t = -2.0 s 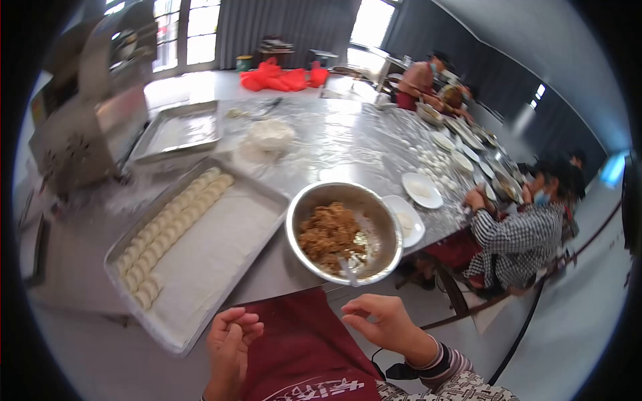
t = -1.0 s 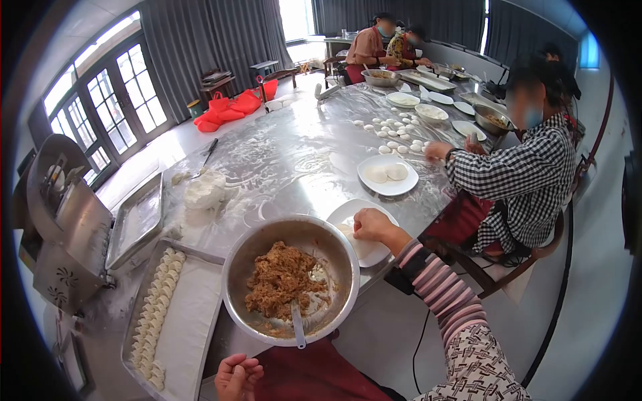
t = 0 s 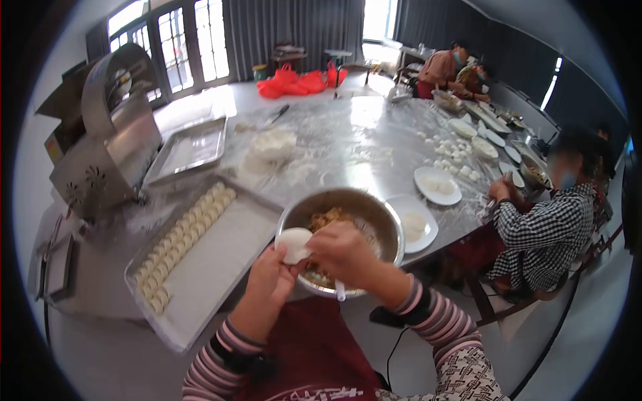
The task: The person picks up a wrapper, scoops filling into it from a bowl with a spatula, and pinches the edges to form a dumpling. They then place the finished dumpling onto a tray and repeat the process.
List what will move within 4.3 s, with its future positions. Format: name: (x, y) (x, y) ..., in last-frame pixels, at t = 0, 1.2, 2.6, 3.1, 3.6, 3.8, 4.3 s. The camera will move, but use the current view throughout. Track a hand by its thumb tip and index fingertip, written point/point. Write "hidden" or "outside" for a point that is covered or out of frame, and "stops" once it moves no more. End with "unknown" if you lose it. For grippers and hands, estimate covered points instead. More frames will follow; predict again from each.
round white dumpling wrapper: (294, 245) (270, 268) (271, 291) (272, 296) (270, 300) (269, 300) (268, 288)
flat metal spatula: (340, 288) hidden (337, 268) (338, 273) (348, 261) (342, 258) (326, 250)
left hand: (282, 242)/(291, 235) (272, 261)/(272, 254) (273, 282)/(273, 279) (272, 286)/(273, 283) (269, 290)/(272, 286) (267, 291)/(271, 287) (259, 279)/(268, 274)
right hand: (317, 255)/(311, 248) (324, 291)/(324, 286) (345, 254)/(345, 255) (344, 266)/(343, 264) (352, 252)/(351, 259) (344, 251)/(341, 256) (337, 240)/(332, 244)

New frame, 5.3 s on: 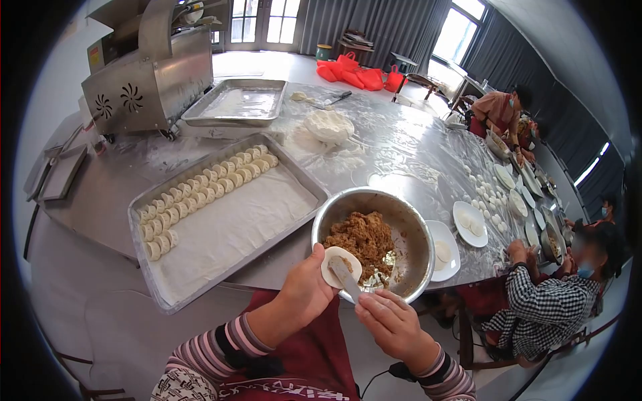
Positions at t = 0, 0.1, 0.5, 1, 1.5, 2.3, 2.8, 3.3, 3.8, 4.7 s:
round white dumpling wrapper: (341, 267) (336, 265) (328, 271) (316, 286) (300, 278) (275, 322) (280, 319) stops
flat metal spatula: (350, 285) (347, 286) (343, 293) (359, 275) (381, 251) (364, 275) stops
left hand: (315, 242)/(341, 244) (311, 241)/(337, 243) (299, 245)/(332, 250) (294, 254)/(328, 266) (278, 252)/(313, 263) (279, 330)/(298, 312) (282, 331)/(283, 302) (286, 328)/(286, 307) stops
right hand: (364, 319)/(365, 310) (363, 320)/(363, 314) (367, 327)/(365, 322) (391, 266)/(391, 267) (408, 248)/(406, 250) (289, 325)/(288, 322) (289, 326)/(291, 314) (289, 330)/(294, 321) (294, 326)/(299, 319) (293, 325)/(297, 319)

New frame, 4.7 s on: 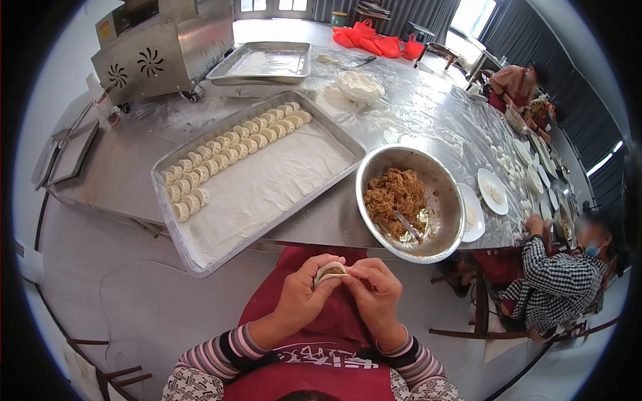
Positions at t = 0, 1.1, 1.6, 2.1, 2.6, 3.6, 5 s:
right hand: (344, 278)/(350, 270) (346, 280)/(355, 276) (344, 277)/(352, 274) (344, 277)/(351, 271) (344, 281)/(349, 277) (339, 277)/(341, 274) (314, 294)/(310, 284)

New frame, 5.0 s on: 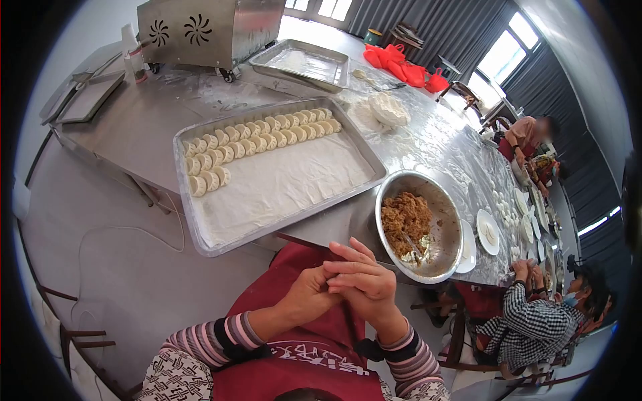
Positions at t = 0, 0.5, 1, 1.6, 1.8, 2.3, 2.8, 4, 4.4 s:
round white dumpling wrapper: hidden (337, 280) (337, 274) (341, 271) (348, 268) (351, 267) (351, 270) (339, 281) (340, 277)
left hand: (347, 291)/(355, 276) (348, 286)/(353, 265) (348, 282)/(351, 260) (356, 280)/(358, 257) (356, 279)/(359, 255) (354, 285)/(364, 252) (335, 248)/(367, 254) (333, 242)/(363, 261) (333, 237)/(364, 258)
right hand: (332, 291)/(332, 281) (333, 289)/(332, 277) (332, 287)/(336, 267) (339, 279)/(345, 263) (346, 273)/(352, 258) (358, 268)/(365, 257) (358, 268)/(362, 256) (341, 284)/(340, 269) (337, 291)/(336, 273)

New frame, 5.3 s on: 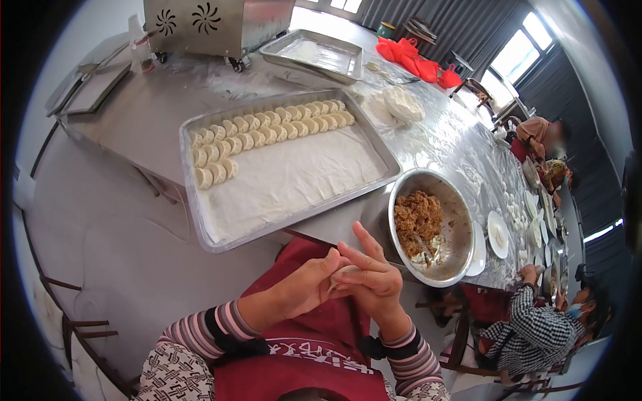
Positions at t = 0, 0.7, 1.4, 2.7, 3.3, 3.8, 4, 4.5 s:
round white dumpling wrapper: (342, 277) (347, 275) (339, 275) (244, 161) stops
left hand: (329, 246)/(367, 265) (323, 243)/(360, 257) (313, 238)/(357, 257) (214, 203)/(248, 213) (219, 214)/(246, 216) (221, 215)/(248, 218) (236, 226)/(262, 230) (347, 251)/(358, 257)
right hand: (337, 292)/(335, 272) (344, 280)/(354, 252) (344, 282)/(357, 249) (244, 159)/(250, 156) (243, 159)/(251, 159) (255, 162)/(263, 151) (318, 233)/(324, 215) (426, 323)/(429, 318)

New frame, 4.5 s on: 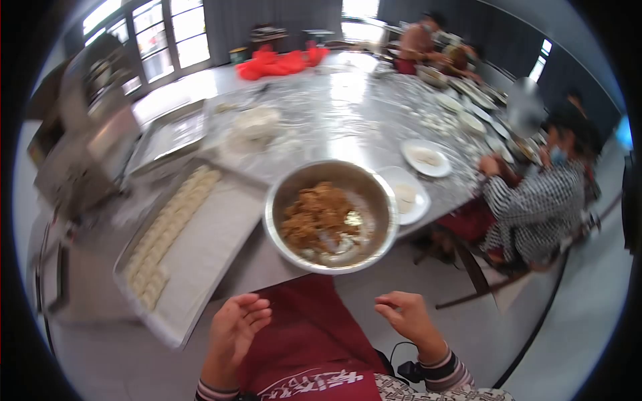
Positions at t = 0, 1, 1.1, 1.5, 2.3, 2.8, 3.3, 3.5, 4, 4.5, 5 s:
flat metal spatula: (328, 244) (328, 244) (328, 244) (328, 244) (324, 240) (321, 238) (352, 229) (346, 227) (330, 233) (333, 220) (315, 256)
round white dumpling wrapper: (404, 196) (406, 191) (406, 192) (403, 189) (262, 249) (230, 289) (253, 288) (255, 286) (252, 287) (254, 267) (263, 268)
left hand: (234, 302)/(254, 298) (265, 279)/(281, 276) (266, 279)/(281, 275) (269, 280)/(283, 276) (260, 247)/(261, 245) (236, 281)/(244, 280) (259, 285)/(271, 283) (261, 283)/(274, 281) (257, 284)/(270, 281) (253, 259)/(273, 254) (251, 252)/(283, 246)
right hand: (380, 305)/(382, 297) (408, 185)/(407, 183) (407, 185)/(407, 184) (403, 185)/(403, 183) (288, 236)/(282, 227) (323, 251)/(321, 245) (351, 214)/(353, 220) (346, 213)/(348, 219) (327, 223)/(327, 227) (344, 203)/(339, 209) (333, 258)/(329, 252)

